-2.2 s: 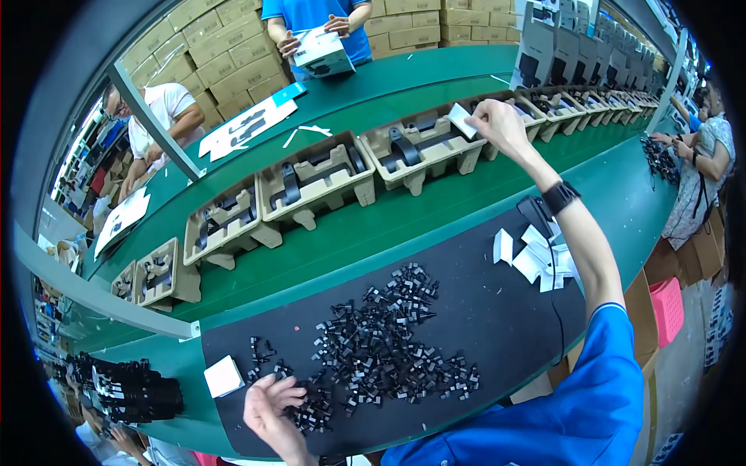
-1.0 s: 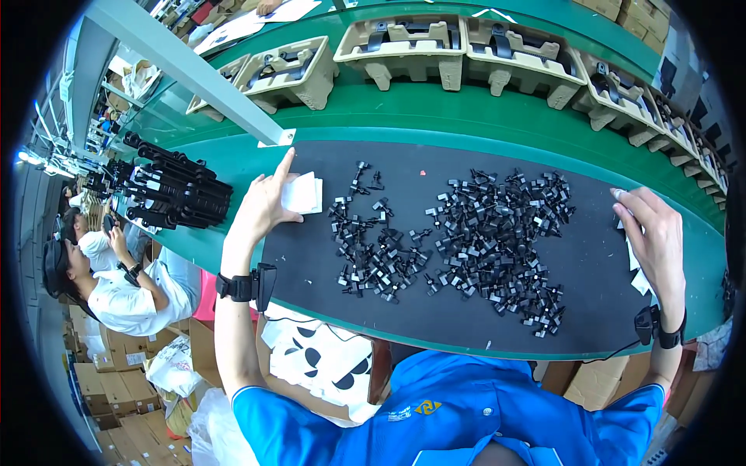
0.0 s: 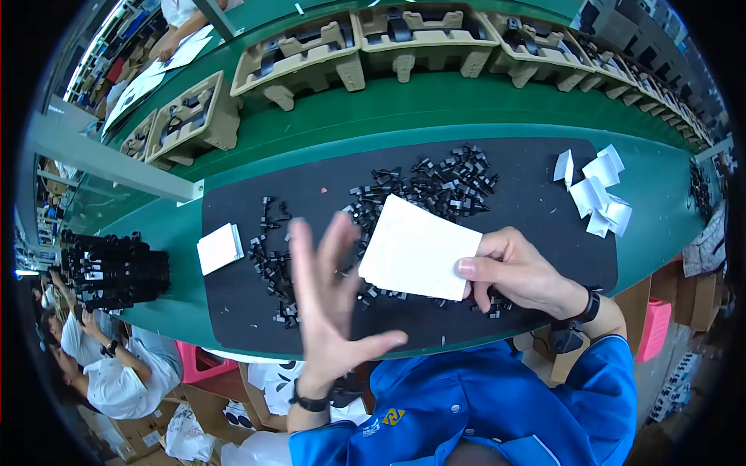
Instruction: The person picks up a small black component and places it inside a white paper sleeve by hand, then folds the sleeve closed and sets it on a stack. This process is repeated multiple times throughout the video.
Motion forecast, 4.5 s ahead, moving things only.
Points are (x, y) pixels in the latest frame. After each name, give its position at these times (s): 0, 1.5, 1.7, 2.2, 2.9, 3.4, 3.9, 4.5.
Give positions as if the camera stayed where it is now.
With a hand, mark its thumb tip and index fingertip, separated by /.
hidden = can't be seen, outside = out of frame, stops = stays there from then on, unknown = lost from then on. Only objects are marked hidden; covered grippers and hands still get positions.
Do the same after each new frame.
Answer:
bunch of white paper sleeves: (417, 249) (448, 268) (451, 268) (482, 310) (487, 314) (487, 313) (488, 312) (445, 277)
left hand: (410, 315)/(301, 224) (462, 286)/(470, 264) (458, 291)/(463, 263) (464, 309)/(490, 266) (470, 316)/(494, 269) (471, 316)/(492, 268) (469, 315)/(492, 267) (480, 299)/(466, 244)
right hand: (459, 268)/(449, 282) (458, 304)/(475, 272) (464, 315)/(479, 285) (501, 316)/(494, 310) (508, 322)/(501, 318) (506, 323)/(502, 320) (508, 326)/(503, 319) (474, 310)/(472, 325)

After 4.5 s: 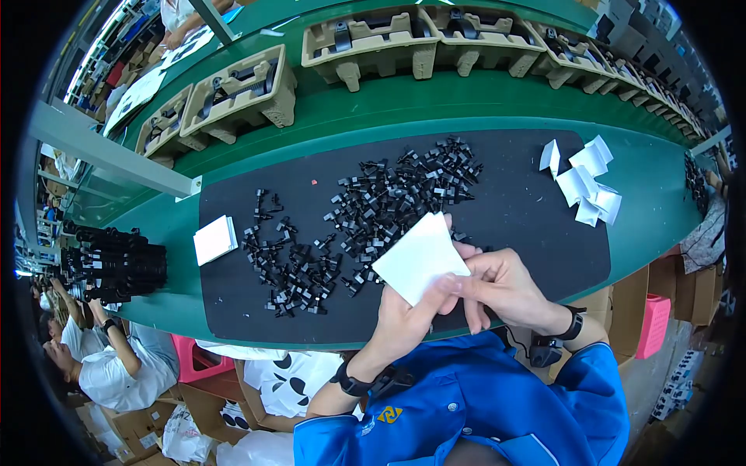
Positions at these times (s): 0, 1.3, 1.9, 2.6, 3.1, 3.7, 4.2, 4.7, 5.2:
bunch of white paper sleeves: (421, 259) (435, 312) (414, 316) (440, 301) (452, 288) (419, 287) (413, 258) (427, 291) (273, 241)
white paper sleeve: hidden (430, 327) (426, 332) (440, 316) (464, 302) (477, 284) (470, 275) (474, 289) (548, 56)
small black component: hidden hidden (487, 254) (457, 311) hidden hidden hidden hidden hidden
left hand: (455, 280)/(443, 229) (451, 348)/(460, 295) (440, 334)/(443, 280) (455, 321)/(463, 261) (469, 311)/(464, 233) (453, 293)/(419, 225) (459, 278)/(446, 236) (469, 286)/(454, 244) (312, 229)/(317, 224)
right hand: (451, 292)/(450, 308) (464, 338)/(469, 321) (506, 261)/(495, 246) (506, 319)/(488, 301) (500, 308)/(488, 290) (481, 292)/(483, 270) (500, 270)/(485, 262) (496, 283)/(496, 272) (570, 72)/(574, 72)

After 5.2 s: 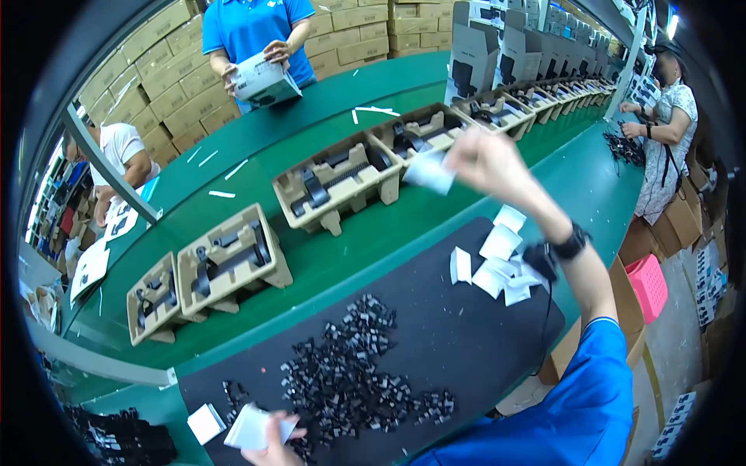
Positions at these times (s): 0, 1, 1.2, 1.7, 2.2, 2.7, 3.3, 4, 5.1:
bunch of white paper sleeves: (256, 429) (284, 405) (304, 405) (321, 433) (354, 452) (320, 455) (346, 452) (366, 463) (322, 428)
white paper sleeve: hidden hidden hidden outside outside outside outside outside (327, 464)
small black component: hidden hidden hidden hidden hidden (359, 358) outside hidden hidden
left hand: (281, 415)/(284, 407) (293, 405)/(295, 392) (308, 405)/(306, 383) (344, 446)/(341, 421) outside/(375, 442) (356, 461)/(333, 431) (370, 464)/(355, 434) outside/(378, 442) (349, 445)/(342, 411)
right hand: (456, 177)/(460, 174) (365, 264)/(353, 233) (342, 432)/(297, 389) (348, 459)/(334, 445) outside/(360, 464) (362, 366)/(368, 353) outside outside/(391, 461) (397, 428)/(375, 432)

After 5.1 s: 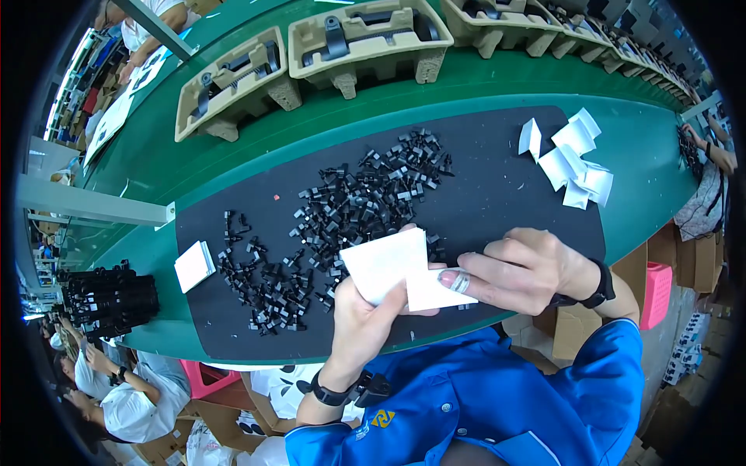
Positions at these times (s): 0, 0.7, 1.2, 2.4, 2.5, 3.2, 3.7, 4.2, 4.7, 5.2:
bunch of white paper sleeves: (384, 263) (392, 297) (280, 242) (337, 263) (342, 263) (371, 333) (326, 320) (330, 321) (343, 306) (350, 311)
white paper sleeve: (438, 289) (494, 325) (558, 8) outside outside hidden hidden hidden hidden hidden
white paper sleeve: hidden hidden hidden hidden (308, 297) (343, 353) (313, 327) (311, 345) (322, 334) (326, 333)
small black component: hidden hidden hidden hidden hidden hidden (402, 183) (421, 189) (396, 288) (344, 330)
left hand: (416, 291)/(412, 244) (435, 305)/(405, 247) (301, 230)/(301, 225) (358, 273)/(368, 242) (355, 284)/(368, 253) (398, 376)/(411, 324) (360, 337)/(355, 287) (367, 343)/(359, 296) (375, 332)/(369, 287) (385, 335)/(377, 286)
right hand: (475, 277)/(457, 274) (464, 306)/(471, 293) (563, 12)/(573, 17) (372, 283)/(358, 244) (374, 292)/(365, 264) (397, 364)/(389, 354) (412, 191)/(415, 173) (427, 194)/(428, 180) (408, 293)/(404, 279) (367, 325)/(352, 306)

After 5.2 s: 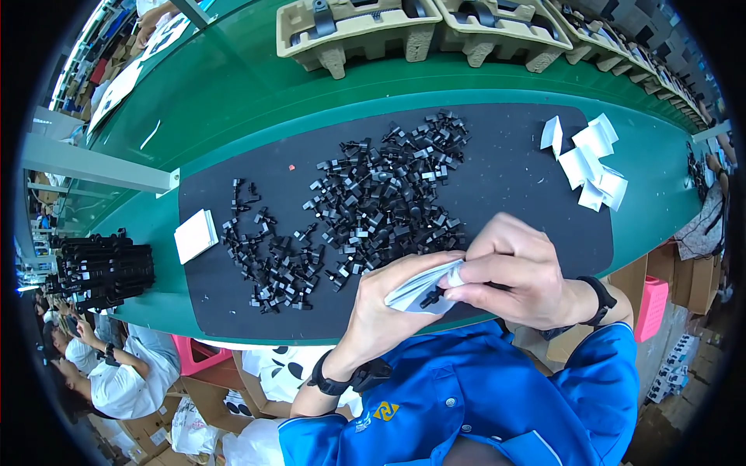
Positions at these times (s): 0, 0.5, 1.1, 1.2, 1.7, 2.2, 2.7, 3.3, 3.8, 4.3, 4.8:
bunch of white paper sleeves: (420, 282) (435, 297) (397, 297) (399, 289) (410, 243) (446, 283) (332, 217) (303, 243) (403, 245) (416, 255) (412, 307)
white paper sleeve: (424, 299) (449, 308) (473, 291) (469, 289) (465, 266) (503, 288) (579, 21) (562, 26) (576, 35) stops
white paper sleeve: hidden hidden hidden hidden hidden hidden hidden hidden hidden (423, 278) (415, 322)
left hand: (454, 307)/(451, 256) (450, 315)/(461, 257) (442, 302)/(402, 226) (447, 295)/(411, 220) (444, 269)/(435, 214) (464, 282)/(446, 219) (347, 204)/(324, 178) (328, 238)/(331, 219) (421, 261)/(429, 238) (432, 278)/(445, 254) (439, 345)/(452, 302)
right hand: (453, 292)/(447, 271) (486, 322)/(464, 300) (474, 297)/(467, 259) (478, 291)/(473, 256) (497, 262)/(474, 255) (501, 283)/(493, 265) (581, 30)/(590, 34) (564, 42)/(565, 19) (423, 284)/(426, 238) (432, 299)/(447, 269) (452, 340)/(435, 323)

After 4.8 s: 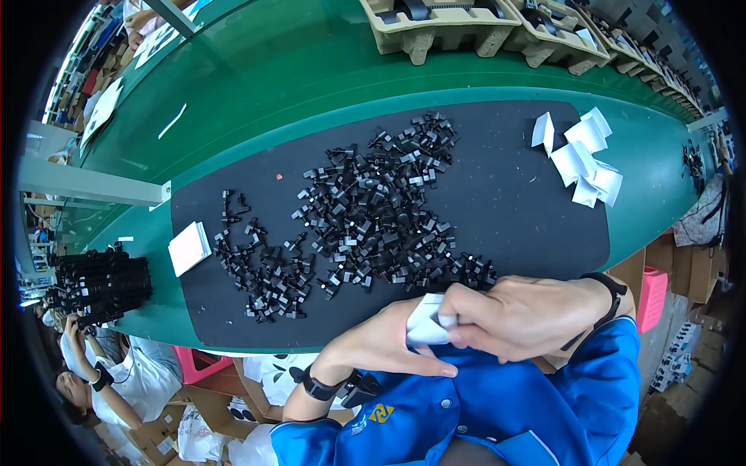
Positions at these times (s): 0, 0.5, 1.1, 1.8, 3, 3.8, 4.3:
bunch of white paper sleeves: (423, 315) (362, 297) (394, 293) (432, 292) (406, 237) (419, 251) (305, 219)
white paper sleeve: (427, 330) (357, 297) (395, 313) (437, 298) (472, 268) (551, 261) (540, 17)
small black component: hidden (409, 175) (434, 324) hidden hidden hidden hidden
left hand: (451, 352)/(463, 307) (403, 319)/(396, 273) (419, 312)/(418, 261) (448, 311)/(453, 243) (434, 255)/(413, 201) (444, 254)/(405, 193) (326, 205)/(300, 179)
right hand: (464, 347)/(447, 331) (441, 193)/(412, 183) (462, 297)/(440, 284) (463, 315)/(451, 296) (495, 262)/(479, 257) (502, 254)/(506, 248) (546, 16)/(552, 17)

